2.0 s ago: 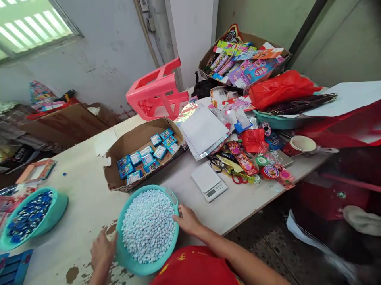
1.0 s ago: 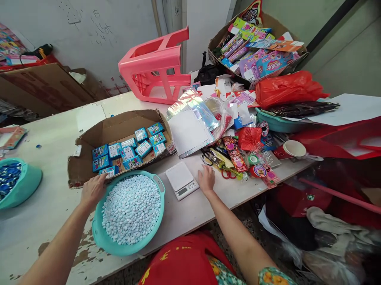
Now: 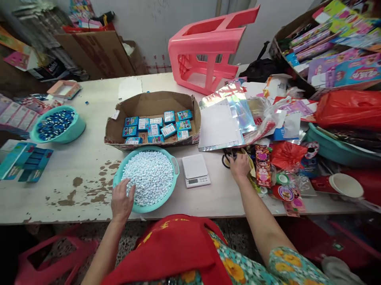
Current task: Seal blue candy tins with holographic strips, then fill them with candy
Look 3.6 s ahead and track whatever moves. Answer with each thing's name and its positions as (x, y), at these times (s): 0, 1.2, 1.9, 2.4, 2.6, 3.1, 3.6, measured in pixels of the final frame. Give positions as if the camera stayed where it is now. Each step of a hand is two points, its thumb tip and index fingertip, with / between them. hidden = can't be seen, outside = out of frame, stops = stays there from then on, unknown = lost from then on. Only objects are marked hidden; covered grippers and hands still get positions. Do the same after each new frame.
teal basket of white candy: (146, 178) (141, 188) stops
left hand: (135, 187)/(132, 180) (110, 184)/(112, 184) (124, 161)/(121, 153) (123, 191)/(113, 186) (124, 191)/(114, 186) (134, 187)/(123, 178) (139, 176)/(137, 172)
right hand: (230, 158)/(235, 156) (168, 171)/(168, 172) (179, 158)/(180, 152) (192, 203)/(193, 200) (192, 200)/(192, 197) (187, 187)/(186, 180) unknown

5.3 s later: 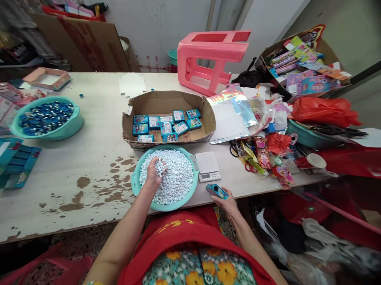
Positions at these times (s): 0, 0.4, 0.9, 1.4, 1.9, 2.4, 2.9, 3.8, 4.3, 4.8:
blue candy tin: (217, 192) (217, 181) (177, 172) (175, 171) (176, 169) (180, 169) (193, 172) (180, 171) stops
right hand: (214, 194)/(221, 188) (211, 184)/(217, 177) (174, 176)/(177, 166) (172, 173)/(175, 165) (172, 172)/(175, 164) (178, 173)/(183, 164) (191, 175)/(196, 168) (177, 174)/(180, 166) (179, 171)/(182, 164) (180, 170)/(182, 162)

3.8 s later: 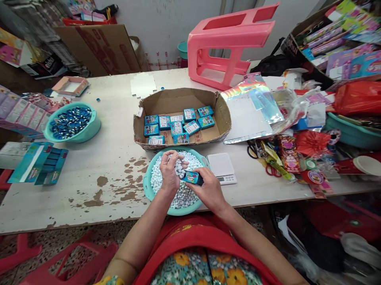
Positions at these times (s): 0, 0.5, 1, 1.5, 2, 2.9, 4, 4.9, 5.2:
blue candy tin: (192, 177) (194, 175) (194, 177) (191, 172) (203, 170) (228, 160) (228, 160) (201, 166) (204, 164)
blue candy tin: (181, 139) (181, 139) (181, 139) (181, 139) (181, 139) (183, 131) (221, 194) stops
left hand: (177, 153)/(175, 155) (181, 151)/(180, 157) (178, 149)/(182, 163) (178, 146)/(180, 158) (182, 153)/(182, 159) (184, 137)/(182, 130) (190, 158)/(187, 161) (193, 138)/(191, 150) (193, 137)/(191, 147)
right hand: (188, 182)/(191, 173) (190, 179)/(194, 171) (191, 178)/(193, 170) (190, 177)/(194, 167) (206, 175)/(209, 163) (254, 167)/(257, 164) (223, 195)/(232, 185) (199, 167)/(201, 158) (207, 166)/(209, 156)

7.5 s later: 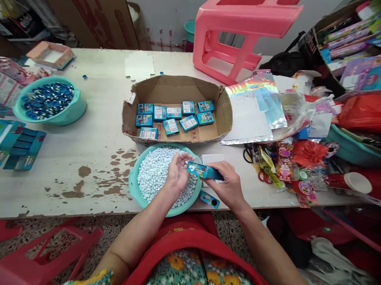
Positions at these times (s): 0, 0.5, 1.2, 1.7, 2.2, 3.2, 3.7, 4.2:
blue candy tin: (201, 170) (221, 163) (222, 163) (222, 163) (222, 163) (198, 164) (189, 169) (74, 159)
left hand: (180, 152)/(187, 154) (190, 153)/(190, 153) (183, 151)/(183, 152) (193, 155)/(190, 153) (221, 152)/(217, 156) (183, 153)/(189, 157) (182, 176)/(185, 161) (80, 159)/(65, 161)
right hand: (202, 175)/(204, 166) (219, 170)/(224, 163) (237, 174)/(238, 170) (239, 193)/(239, 191) (233, 185)/(239, 179) (197, 169)/(200, 160) (190, 173)/(193, 160) (209, 204)/(210, 191)

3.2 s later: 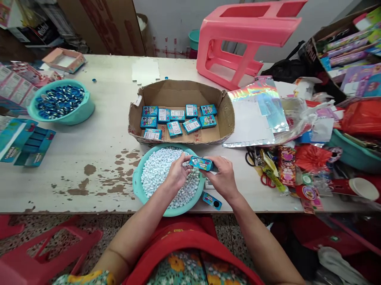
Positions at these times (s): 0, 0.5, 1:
blue candy tin: (201, 164) (192, 168) (82, 158)
left hand: (187, 153)/(193, 157) (186, 175)/(189, 160) (88, 158)/(73, 159)
right hand: (201, 168)/(203, 160) (193, 172)/(197, 160) (211, 205)/(213, 192)

